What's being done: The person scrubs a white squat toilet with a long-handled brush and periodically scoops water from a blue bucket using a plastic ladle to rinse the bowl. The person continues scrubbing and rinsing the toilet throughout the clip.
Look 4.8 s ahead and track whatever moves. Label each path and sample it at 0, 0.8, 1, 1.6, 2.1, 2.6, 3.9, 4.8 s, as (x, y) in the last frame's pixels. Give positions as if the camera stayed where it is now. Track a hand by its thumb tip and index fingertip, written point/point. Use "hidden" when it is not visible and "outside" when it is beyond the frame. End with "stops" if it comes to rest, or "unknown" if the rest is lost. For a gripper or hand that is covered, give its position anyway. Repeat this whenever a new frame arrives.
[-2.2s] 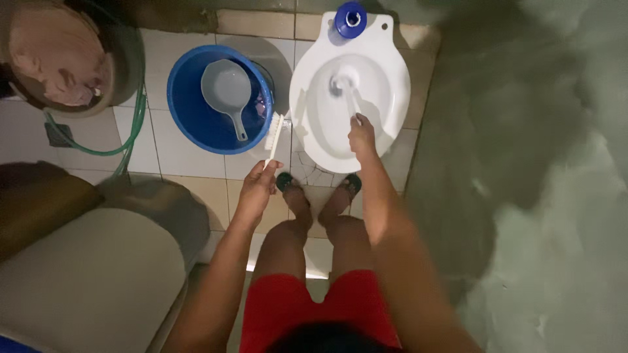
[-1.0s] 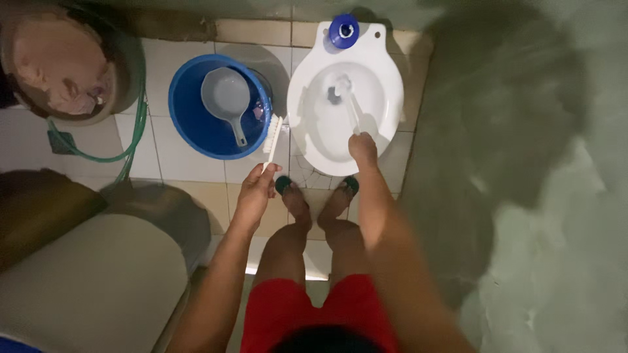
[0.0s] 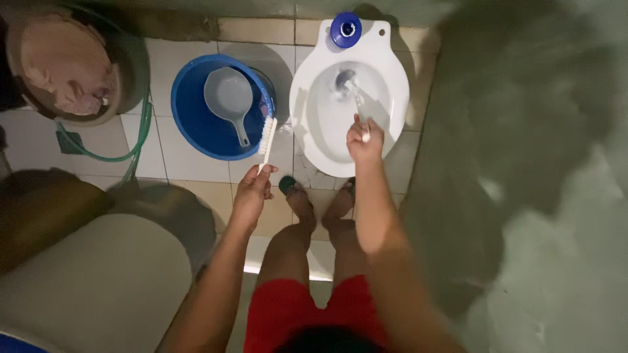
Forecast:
long white toilet brush with dark bristles: (357, 102) (352, 95) (357, 102) (360, 102) (360, 126) (337, 127) (334, 145) (354, 149)
small white scrub brush: (266, 144) (264, 145) (269, 148) (273, 149) (279, 154) (280, 155) (279, 163) (271, 167)
left hand: (267, 166)/(277, 172) (267, 167)/(276, 173) (269, 170)/(279, 175) (273, 172)/(283, 178) (279, 178)/(287, 183) (279, 181)/(289, 186) (279, 186)/(289, 190) (273, 189)/(283, 194)
right hand: (370, 118)/(358, 117) (368, 116)/(368, 117) (365, 121)/(368, 120) (367, 124)/(362, 129) (370, 160)/(373, 149) (347, 158)/(347, 152) (350, 179)/(351, 169) (379, 185)/(380, 174)

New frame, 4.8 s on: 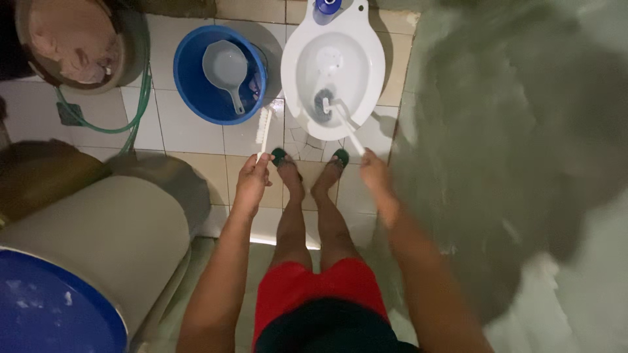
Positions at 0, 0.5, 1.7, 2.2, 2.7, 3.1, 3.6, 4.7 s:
long white toilet brush with dark bristles: (343, 124) (327, 86) (329, 84) (335, 91) (326, 85) (358, 109) (352, 118) (325, 120)
small white scrub brush: (263, 132) (266, 131) (265, 113) (263, 115) (267, 117) (275, 119) (276, 122) (285, 122)
left hand: (266, 153)/(274, 159) (269, 153)/(275, 159) (268, 136)/(276, 145) (264, 135)/(273, 142) (269, 139)/(277, 146) (276, 141)/(283, 149) (276, 145)/(283, 153) (283, 142)/(291, 148)
right hand: (366, 157)/(367, 148) (335, 126)/(339, 120) (337, 123)/(345, 111) (342, 133)/(348, 115) (322, 120)/(326, 120) (371, 141)/(379, 129) (363, 157)/(365, 144) (336, 158)/(339, 151)

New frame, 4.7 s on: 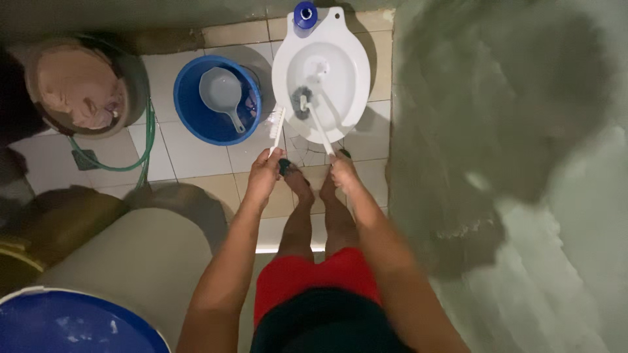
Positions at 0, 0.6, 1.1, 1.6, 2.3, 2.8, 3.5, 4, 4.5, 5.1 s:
long white toilet brush with dark bristles: (317, 124) (307, 113) (337, 109) (341, 80) (325, 101) (330, 71) (319, 117) (335, 124) (310, 120) (316, 123)
small white scrub brush: (277, 130) (266, 119) (270, 114) (270, 116) (270, 119) (267, 119) (272, 127) (275, 128) (275, 132) (267, 133)
left hand: (278, 150)/(286, 155) (270, 140)/(278, 147) (274, 133)/(283, 138) (272, 137)/(282, 142) (272, 140)/(281, 146) (271, 139)/(280, 143) (275, 143)/(284, 149) (276, 149)/(287, 154) (276, 153)/(286, 157) (271, 154)/(281, 158)
right hand: (333, 158)/(336, 151) (316, 142)/(320, 126) (351, 141)/(352, 131) (355, 114)/(357, 96) (337, 129)/(337, 126) (344, 94)/(343, 80) (333, 149)/(326, 148) (354, 158)/(359, 145) (310, 151)/(316, 143) (327, 156)/(330, 148)

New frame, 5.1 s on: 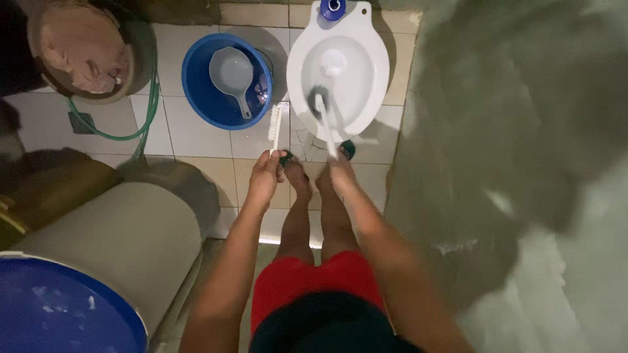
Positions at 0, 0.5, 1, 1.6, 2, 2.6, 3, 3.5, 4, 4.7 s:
long white toilet brush with dark bristles: (325, 122) (337, 80) (353, 130) (334, 73) (347, 115) (346, 121) (345, 108) (323, 112) (327, 103) (334, 96)
small white scrub brush: (275, 128) (275, 128) (277, 121) (282, 128) (289, 120) (283, 123) (278, 124) (306, 116) (349, 122) (347, 128)
left hand: (276, 151)/(286, 156) (275, 151)/(285, 156) (278, 148)/(288, 151) (284, 149)/(293, 156) (288, 143)/(296, 148) (285, 144)/(295, 147) (280, 149)/(289, 152) (310, 148)/(310, 143) (332, 151)/(327, 136) (251, 117)/(245, 116)
right hand: (332, 158)/(335, 148) (343, 120)/(343, 116) (372, 161)/(374, 145) (361, 105)/(351, 81) (367, 143)/(369, 138) (355, 151)/(360, 138) (347, 146)/(355, 131) (339, 141)/(330, 141) (330, 135)/(323, 143) (336, 127)/(332, 141)

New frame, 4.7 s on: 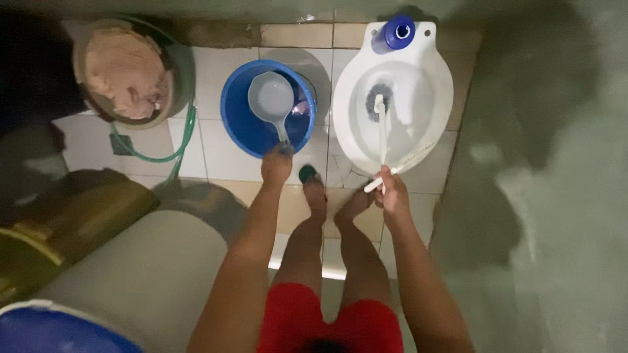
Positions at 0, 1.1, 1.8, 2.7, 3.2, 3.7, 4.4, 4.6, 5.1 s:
long white toilet brush with dark bristles: (383, 135) (382, 128) (396, 142) (399, 159) (401, 153) (410, 160) (427, 166) (424, 166) (401, 167)
small white scrub brush: (397, 170) (403, 157) (410, 156) (409, 182) (418, 177) (426, 200) (461, 215) (460, 217) (420, 191)
pale gray plastic ladle: (271, 100) (276, 102) (342, 144) (368, 137) (374, 131) (371, 119) (377, 120) (381, 113) (393, 115)
left hand: (290, 150)/(284, 149) (279, 126)/(272, 125) (328, 184)/(319, 176) (352, 170)/(339, 168) (355, 168)/(342, 164) (351, 161)/(339, 155) (353, 160)/(343, 152) (353, 156)/(344, 147) (358, 159)/(349, 150)
right hand: (385, 169)/(380, 183) (392, 157)/(382, 167) (399, 157)/(388, 164) (394, 198)/(389, 205) (402, 185)/(394, 194) (429, 191)/(425, 198) (454, 212)/(449, 220) (452, 214)/(446, 222) (406, 209)/(402, 217)

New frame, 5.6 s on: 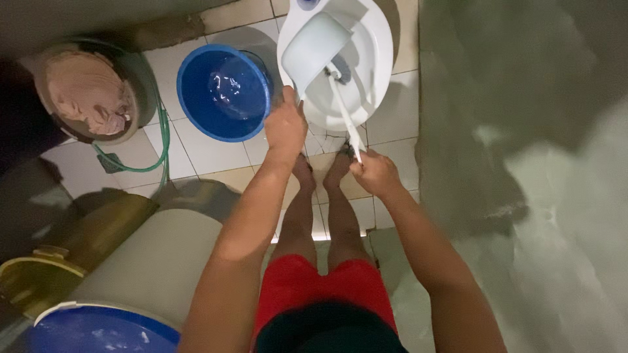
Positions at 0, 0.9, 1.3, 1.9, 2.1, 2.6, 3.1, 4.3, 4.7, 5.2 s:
long white toilet brush with dark bristles: (343, 108) (340, 87) (343, 89) (340, 114) (338, 116) (339, 111) (337, 115) (336, 83) (340, 84) (341, 85)
small white scrub brush: (354, 140) (357, 122) (356, 128) (346, 153) (342, 156) (341, 151) (345, 149) (369, 111) (365, 110) (359, 108)
pale gray plastic ladle: (314, 51) (216, 97) (232, 94) (264, 88) (291, 76) (317, 65) (315, 60) (225, 100) (238, 94) (244, 81)
left hand: (302, 103)/(290, 95) (232, 121)/(224, 124) (240, 115)/(237, 117) (262, 128)/(255, 126) (284, 118)/(275, 112) (302, 109)/(294, 101) (300, 107)/(291, 96) (234, 118)/(229, 115) (243, 121)/(241, 118) (335, 140)/(334, 136)
right hand: (356, 164)/(357, 158) (353, 141)/(362, 143) (352, 143)/(362, 144) (354, 170)/(357, 160) (351, 173)/(357, 164) (353, 169)/(358, 161) (351, 168)/(354, 159) (349, 123)/(346, 131) (346, 119)/(342, 128) (346, 120)/(339, 125)

